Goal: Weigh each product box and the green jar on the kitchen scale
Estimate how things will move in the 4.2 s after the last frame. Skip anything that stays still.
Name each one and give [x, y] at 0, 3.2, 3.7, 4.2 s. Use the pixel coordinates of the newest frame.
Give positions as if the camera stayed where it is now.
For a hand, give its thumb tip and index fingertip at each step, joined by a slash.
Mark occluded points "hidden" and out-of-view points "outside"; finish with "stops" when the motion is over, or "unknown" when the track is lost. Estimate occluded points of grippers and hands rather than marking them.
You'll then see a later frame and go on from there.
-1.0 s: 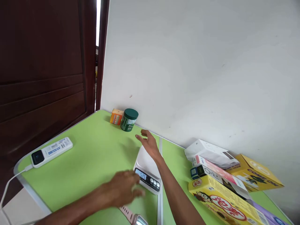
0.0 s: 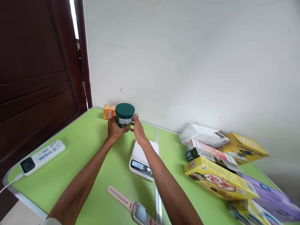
green jar: [125, 116] [145, 132] [155, 136] outside
left hand: [128, 127]/[118, 118] [130, 134]/[127, 126] [163, 139]/[151, 127] outside
right hand: [137, 114]/[128, 115] [160, 148]/[161, 138] unknown

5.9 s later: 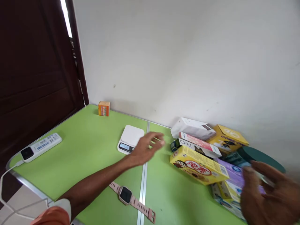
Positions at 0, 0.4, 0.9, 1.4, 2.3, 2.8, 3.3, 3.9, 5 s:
small orange box: [104, 109] [104, 109] [106, 108] [112, 119] [136, 129] [136, 129] [136, 129] [142, 130] [248, 221]
left hand: [164, 141]/[165, 136] [111, 112]/[96, 105] [110, 113]/[102, 109] [116, 126]/[108, 122] [136, 133]/[125, 123] [111, 124]/[116, 125] [120, 130]/[115, 120] [140, 131]/[140, 124] outside/[224, 192]
right hand: [231, 157]/[233, 149] [127, 121]/[129, 118] [103, 117]/[107, 116] [108, 124]/[113, 124] [149, 139]/[148, 136] unknown

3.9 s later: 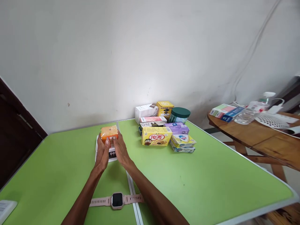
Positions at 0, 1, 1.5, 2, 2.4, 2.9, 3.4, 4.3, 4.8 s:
small orange box: [109, 134] [191, 154] [188, 156] stops
yellow snack box with red logo: [157, 136] [157, 136] [157, 136] [156, 135] [147, 133] [105, 135] [106, 136] [106, 136] [88, 132]
left hand: [105, 137]/[106, 131] [199, 167]/[175, 145] [153, 158]/[145, 151] unknown
right hand: [112, 135]/[111, 128] [203, 158]/[199, 152] [154, 160]/[160, 151] [162, 140]/[169, 137] [156, 141]/[155, 136] [116, 141]/[116, 136] unknown

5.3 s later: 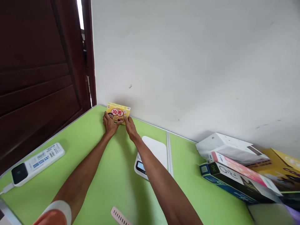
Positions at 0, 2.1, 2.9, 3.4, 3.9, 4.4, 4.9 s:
small orange box: hidden [195, 170] [164, 154] [164, 154] [164, 154] [164, 154] [160, 145]
right hand: [124, 115]/[122, 116] [224, 197]/[188, 164] [193, 176]/[181, 161] [193, 181]/[177, 164] [193, 180]/[175, 165] [194, 180]/[175, 167] [194, 182]/[175, 165]

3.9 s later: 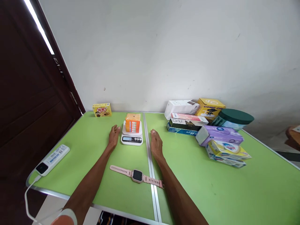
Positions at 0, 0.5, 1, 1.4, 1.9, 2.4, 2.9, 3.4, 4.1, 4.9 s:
small orange box: [133, 123] [133, 123] [130, 119] [117, 109] [116, 109] stops
yellow and white soap pack: [228, 153] [228, 153] [228, 153] [228, 153] [228, 153] [228, 153] [228, 153] [222, 151] [157, 123] [131, 124]
left hand: [119, 126]/[118, 126] [142, 127]/[123, 115] [135, 124]/[121, 114] [122, 113]/[110, 106] [121, 114]/[109, 107] [120, 112]/[108, 102] [190, 153]/[180, 135] [225, 167]/[203, 140] [156, 135]/[148, 119] [121, 128]/[117, 122]
right hand: [154, 132]/[149, 131] [154, 131]/[148, 131] [154, 132]/[149, 131] [153, 132]/[150, 131] [153, 132]/[150, 131] [155, 130]/[150, 129] [274, 164]/[264, 159] [242, 158]/[226, 155] [161, 128]/[162, 124] [147, 127]/[145, 126]

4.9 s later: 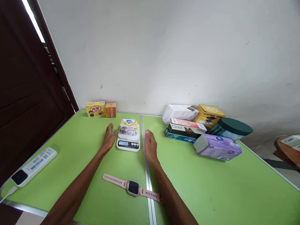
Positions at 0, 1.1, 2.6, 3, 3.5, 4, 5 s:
yellow and white soap pack: [128, 127] [128, 127] [97, 124] [94, 117] [94, 114] stops
purple tissue pack: [218, 147] [218, 147] [218, 147] [218, 147] [218, 147] [217, 147] [167, 136]
left hand: [117, 131]/[112, 124] [115, 132]/[112, 128] [99, 126]/[92, 122] [95, 122]/[90, 117] [95, 117]/[88, 118] [91, 124]/[85, 123] [171, 150]/[152, 131]

